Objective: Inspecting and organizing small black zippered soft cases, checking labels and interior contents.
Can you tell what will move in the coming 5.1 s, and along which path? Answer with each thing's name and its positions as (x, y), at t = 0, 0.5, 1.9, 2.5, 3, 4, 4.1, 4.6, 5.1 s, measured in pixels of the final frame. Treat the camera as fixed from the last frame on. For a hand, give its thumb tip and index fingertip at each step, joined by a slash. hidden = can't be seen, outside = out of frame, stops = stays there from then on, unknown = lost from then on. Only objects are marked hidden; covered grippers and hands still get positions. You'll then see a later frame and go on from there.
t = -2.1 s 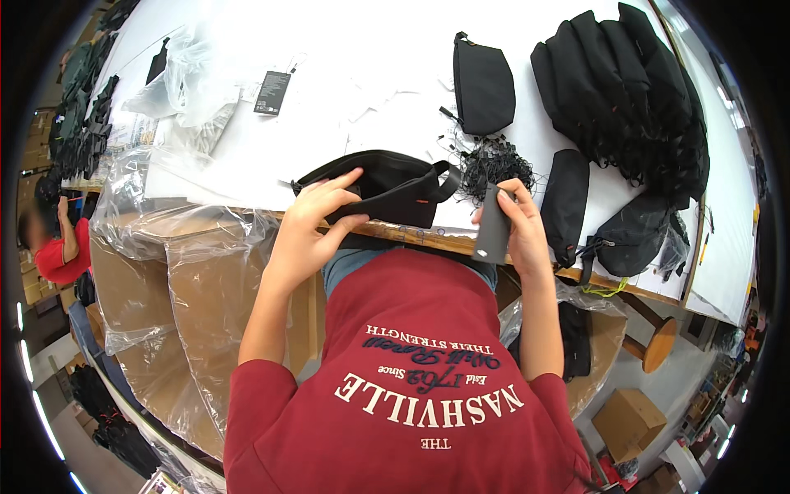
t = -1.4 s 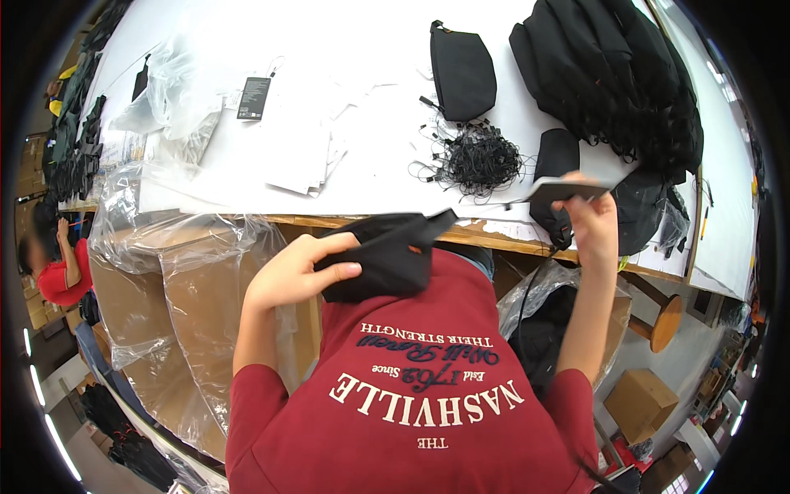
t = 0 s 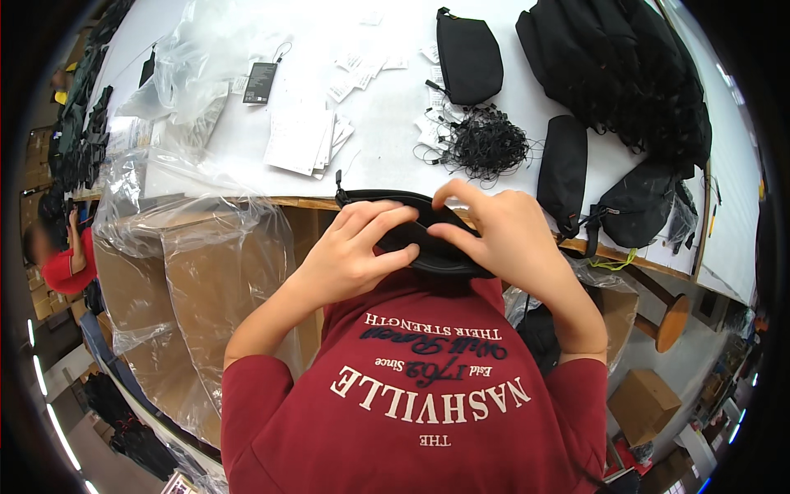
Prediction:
black zippered pouch: (422, 237) (410, 173) (389, 168) (391, 181) (388, 168) (377, 171) (378, 174) (343, 163) (359, 172)
left hand: (394, 259)/(404, 253) (404, 191)/(365, 137) (390, 152)/(404, 146) (416, 186)/(403, 137) (408, 171)/(391, 132) (383, 181)/(357, 131) (375, 187)/(364, 141) (267, 179)/(272, 172) (347, 201)/(338, 181)
right hand: (438, 231)/(452, 212) (458, 211)/(457, 204) (443, 247)/(438, 238) (456, 160)/(445, 121) (443, 161)/(439, 119) (459, 202)/(463, 150) (458, 206)/(466, 155) (501, 169)/(502, 135) (470, 201)/(467, 183)

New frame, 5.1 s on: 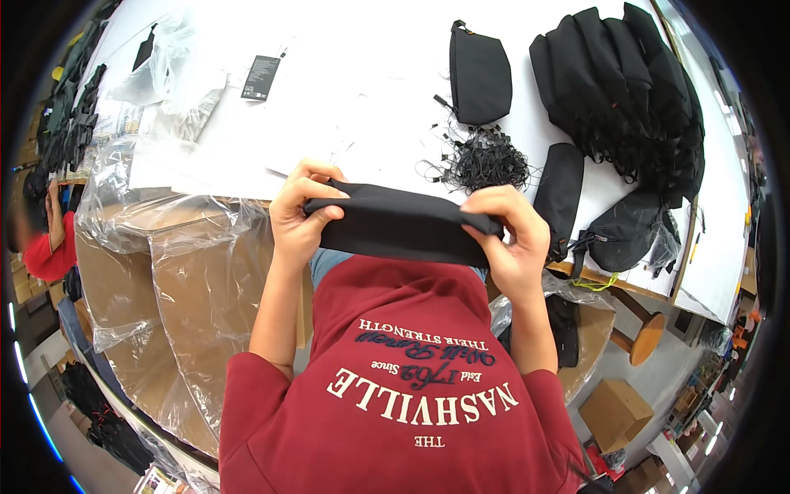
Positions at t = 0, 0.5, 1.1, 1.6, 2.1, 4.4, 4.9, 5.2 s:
black zippered pouch: (401, 224) (436, 235) (582, 203) stops
black and white hang tag: hidden hidden (303, 148) (268, 139) (261, 136) (412, 220) (412, 249) (403, 263)
black tag string: hidden hidden hidden (463, 196) (584, 148) (443, 206) (436, 220) (417, 227)
left hand: (350, 219)/(342, 196) (373, 249)/(383, 226) (315, 161)/(272, 123) (292, 152)/(246, 128) (269, 146)/(231, 123) (400, 224)/(421, 203) (407, 227)/(416, 217) (411, 224)/(415, 226)
right hand: (471, 225)/(471, 209) (486, 274)/(485, 255) (558, 239)/(567, 230) (462, 206)/(467, 200) (584, 145)/(592, 145) (435, 214)/(444, 198) (438, 221)/(443, 214) (420, 234)/(426, 224)

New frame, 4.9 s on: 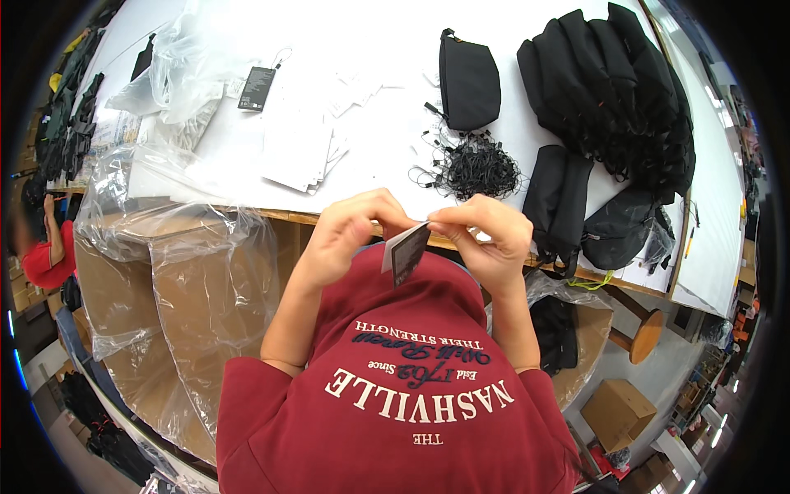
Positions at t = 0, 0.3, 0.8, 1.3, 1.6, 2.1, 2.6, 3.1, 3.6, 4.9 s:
black zippered pouch: (470, 83) (470, 83) (470, 83) (457, 47) (434, 128) (433, 124) (424, 129) (419, 169) (427, 169) (421, 171)
black and white hang tag: (406, 252) (398, 266) (434, 239) (461, 221) (456, 215) (455, 216) (463, 229) (431, 222) hidden (413, 261)
black tag string: (428, 222) (412, 231) (459, 209) (473, 222) (466, 225) (464, 220) (473, 229) (444, 216) (424, 225) (437, 233)
left hand: (401, 231)/(409, 220) (405, 228)/(409, 230) (449, 147)/(447, 137) (414, 31)/(411, 30) (402, 118)/(405, 103) (434, 200)/(440, 193) (426, 196)/(432, 194) (402, 198)/(383, 197) (407, 225)/(405, 213) (419, 238)/(418, 234)
right hand: (431, 224)/(435, 217) (414, 238)/(420, 227) (459, 205)/(457, 211) (474, 223)/(471, 227) (467, 227)/(466, 230) (468, 225)/(469, 226) (474, 233)/(477, 234) (444, 221)/(445, 219) (441, 222)/(438, 213) (452, 230)/(453, 217)

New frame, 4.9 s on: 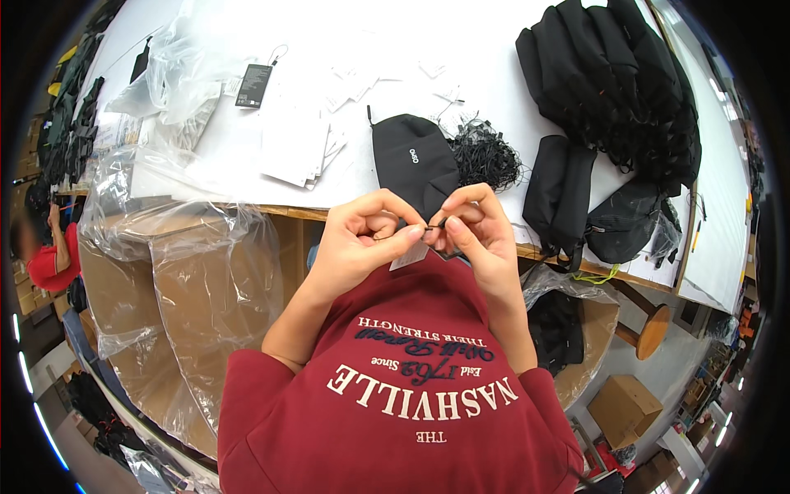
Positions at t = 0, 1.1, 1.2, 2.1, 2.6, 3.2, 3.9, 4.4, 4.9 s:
black zippered pouch: (415, 163) (412, 166) (411, 167) (417, 202) (408, 217) (402, 244) (387, 171) (390, 179) (392, 176)
black and white hang tag: (409, 256) (410, 261) (410, 260) (426, 265) (435, 268) (435, 268) (435, 268) (438, 255) (536, 256)
black tag string: (433, 226) (419, 234) (414, 234) hidden hidden hidden (432, 219) (431, 227) (495, 208)
left hand: (416, 232)/(414, 227) (411, 238)/(405, 236) (406, 240)/(401, 239) (400, 217)/(410, 200) (389, 230)/(406, 218) (378, 269)/(380, 255) (374, 201)/(377, 187) (383, 189)/(378, 173) (369, 188)/(371, 174)
right hand: (449, 223)/(450, 210) (427, 232)/(437, 210) (424, 230)/(431, 209) (453, 219)/(460, 214) (447, 233)/(452, 226) (451, 90)/(461, 86) (424, 175)/(434, 156) (431, 258)/(445, 239) (550, 235)/(532, 212)

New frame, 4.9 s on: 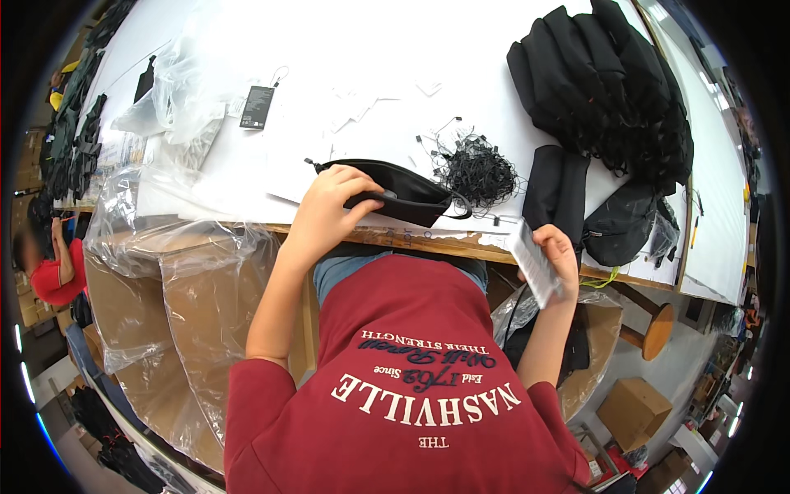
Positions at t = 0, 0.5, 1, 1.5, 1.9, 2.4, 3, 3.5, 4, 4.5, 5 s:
black zippered pouch: (395, 193) (413, 244) (421, 245) (411, 247) (419, 240) (408, 211) (410, 238) (413, 239) (381, 203) (380, 201) (421, 203)
black and white hang tag: (535, 263) (506, 171) (425, 219) hidden hidden hidden hidden hidden hidden hidden hidden
left hand: (373, 204)/(375, 192) (381, 260)/(391, 248) (389, 260)/(401, 249) (391, 268)/(401, 255) (407, 247)/(408, 238) (383, 202)/(338, 156) (414, 214)/(418, 199) (408, 207)/(415, 197) (373, 171)/(386, 166) (371, 165)/(387, 164) (364, 207)/(337, 163)
right hand: (548, 243)/(530, 222) (519, 165)/(500, 179) (449, 227)/(460, 228) (430, 258)/(446, 238) (445, 262)/(462, 259) (445, 256)/(447, 254) (459, 177)/(466, 167) (457, 220)/(460, 214) (414, 289)/(415, 280) (425, 273)/(423, 258) (462, 232)/(461, 180)

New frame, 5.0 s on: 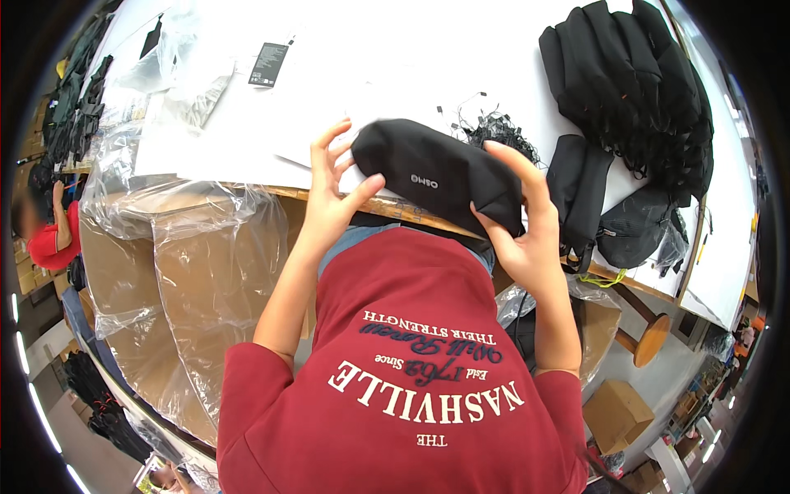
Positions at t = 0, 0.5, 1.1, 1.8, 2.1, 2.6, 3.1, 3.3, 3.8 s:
black zippered pouch: (438, 175) (440, 210) (453, 184) (444, 184) (441, 214) (569, 177) (610, 203) (610, 205) (609, 197)
left hand: (376, 174)/(349, 126) (361, 201)/(359, 176) (349, 159)/(339, 114) (369, 175)/(349, 115) (423, 234)/(437, 207) (316, 211)/(313, 215) (321, 322)/(319, 327) (322, 337)/(322, 341) (344, 374)/(347, 375)
right hand: (480, 211)/(485, 155) (502, 242)/(509, 211) (479, 243)/(483, 224) (468, 244)/(479, 222) (462, 253)/(471, 225) (616, 246)/(620, 227) (590, 223)/(604, 216) (591, 225)/(605, 214) (536, 122)/(537, 107)

